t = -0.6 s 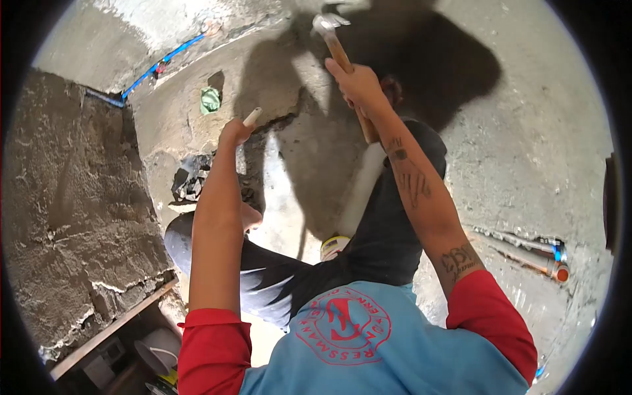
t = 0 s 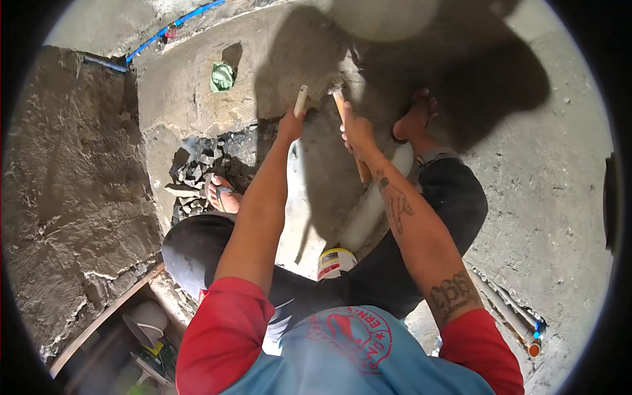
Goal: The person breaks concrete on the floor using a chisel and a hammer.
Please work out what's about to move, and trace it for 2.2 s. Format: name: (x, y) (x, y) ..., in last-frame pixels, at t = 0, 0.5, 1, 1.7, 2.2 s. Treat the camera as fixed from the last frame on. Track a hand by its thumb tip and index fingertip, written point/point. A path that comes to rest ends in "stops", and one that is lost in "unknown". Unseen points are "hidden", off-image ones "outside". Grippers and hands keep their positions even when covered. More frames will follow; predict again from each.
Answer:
claw hammer with wooden handle: (347, 120) (321, 106) (321, 100) (328, 99) (335, 74)
right hand: (348, 103)/(342, 132) (316, 97)/(327, 123) (312, 87)/(324, 112) (317, 88)/(318, 111) (331, 63)/(335, 91)

